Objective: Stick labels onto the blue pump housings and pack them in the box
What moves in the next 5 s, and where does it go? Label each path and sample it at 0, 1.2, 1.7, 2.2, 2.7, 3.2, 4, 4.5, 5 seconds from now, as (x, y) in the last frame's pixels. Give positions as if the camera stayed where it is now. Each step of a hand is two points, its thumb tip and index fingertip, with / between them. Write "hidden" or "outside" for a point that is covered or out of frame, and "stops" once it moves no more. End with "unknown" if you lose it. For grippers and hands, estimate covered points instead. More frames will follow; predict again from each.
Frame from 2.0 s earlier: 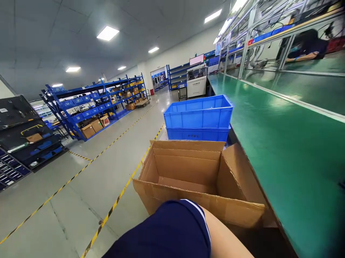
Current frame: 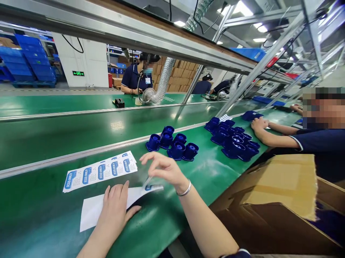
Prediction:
blue pump housing: (154, 143) (150, 136) (130, 158) (105, 185) (112, 192) (113, 193) stops
blue and white product label: (148, 183) (160, 114) (148, 135) (130, 166) (131, 183) (127, 191) stops
right hand: (149, 173)/(152, 174) (146, 138)/(160, 119) unknown

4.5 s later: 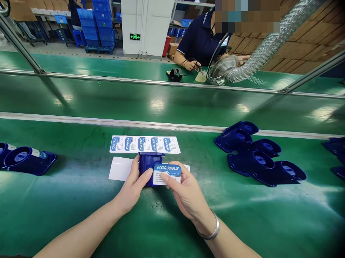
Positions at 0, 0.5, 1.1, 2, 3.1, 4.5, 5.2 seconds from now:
blue pump housing: (149, 169) (149, 169) (150, 168) (150, 168) (144, 163) (153, 170) (161, 179)
blue and white product label: (167, 175) (167, 174) (167, 174) (167, 174) (159, 168) (153, 174) (159, 182)
left hand: (149, 167)/(145, 152) (149, 167)/(145, 152) (157, 177)/(146, 152) (158, 177)/(145, 151) (149, 166)/(145, 152) (144, 163)/(158, 164) (152, 166)/(169, 175)
right hand: (163, 173)/(166, 171) (163, 174)/(166, 171) (164, 173)/(166, 170) (164, 172)/(165, 169) (176, 167)/(173, 164) (183, 159)/(175, 158) (182, 159)/(165, 154)

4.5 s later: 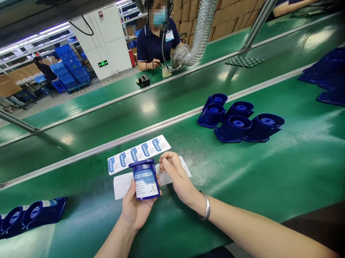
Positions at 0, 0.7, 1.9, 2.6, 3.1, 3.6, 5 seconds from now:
blue pump housing: (145, 179) (153, 185) (131, 190) (139, 191) (142, 188) hidden (143, 182)
blue and white product label: (146, 183) (151, 189) (150, 182) (155, 183) stops
left hand: (135, 176)/(149, 171) (142, 176)/(160, 178) (145, 198)/(119, 166) (153, 202)/(132, 169) (157, 207)/(133, 171) unknown
right hand: (163, 160)/(160, 161) (160, 161)/(149, 161) (157, 169)/(152, 172) (154, 171)/(158, 179) (155, 177)/(154, 171) (156, 169)/(159, 177) (158, 178)/(169, 192)

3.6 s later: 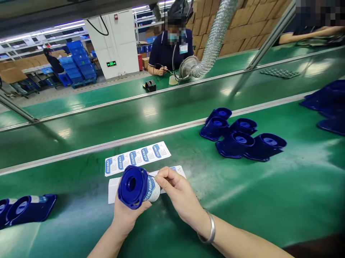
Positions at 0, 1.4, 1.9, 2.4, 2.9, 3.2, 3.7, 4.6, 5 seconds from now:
blue pump housing: hidden (140, 187) (140, 187) (142, 191) (143, 192) (143, 191) (144, 189) (155, 192) (156, 190)
blue and white product label: (153, 189) (153, 190) (152, 190) (148, 195) (147, 197) (145, 198) (143, 194) (153, 195) (154, 194)
right hand: (157, 175)/(158, 184) (158, 185)/(168, 201) (160, 181)/(170, 197) (157, 186)/(164, 201) (155, 187)/(163, 202) (154, 187)/(160, 198) (165, 171)/(160, 170) (160, 173)/(156, 162) (164, 176)/(155, 163)

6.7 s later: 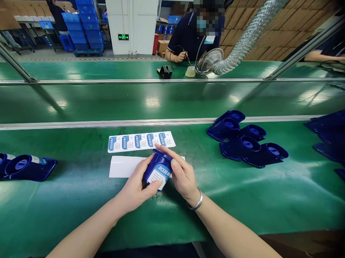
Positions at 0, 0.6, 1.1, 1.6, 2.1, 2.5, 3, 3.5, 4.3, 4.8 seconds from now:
blue pump housing: (158, 169) (156, 169) (157, 168) (157, 169) (156, 169) (156, 169) (157, 169) (156, 172) (153, 176) (152, 175)
blue and white product label: (160, 176) (156, 175) (157, 172) (158, 173) (155, 173) (156, 174) (156, 174) (155, 178) (154, 184) (150, 180)
left hand: (159, 180)/(155, 155) (163, 187)/(154, 156) (162, 180)/(156, 158) (156, 169)/(156, 159) (162, 184)/(153, 158) (165, 186)/(155, 159) (151, 162)/(155, 159) (150, 161)/(155, 158) (159, 171)/(156, 165) (162, 182)/(155, 168)
right hand: (172, 161)/(162, 147) (168, 159)/(158, 149) (166, 156)/(157, 150) (165, 156)/(156, 151) (165, 157)/(155, 151) (165, 155)/(154, 151) (166, 156)/(154, 150) (166, 165)/(156, 150) (162, 169)/(152, 155) (157, 169)/(149, 157)

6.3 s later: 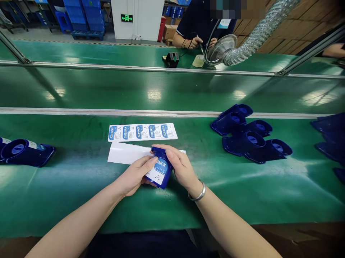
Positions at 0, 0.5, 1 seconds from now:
left hand: (158, 157)/(162, 164) (169, 179)/(164, 158) (160, 161)/(161, 149)

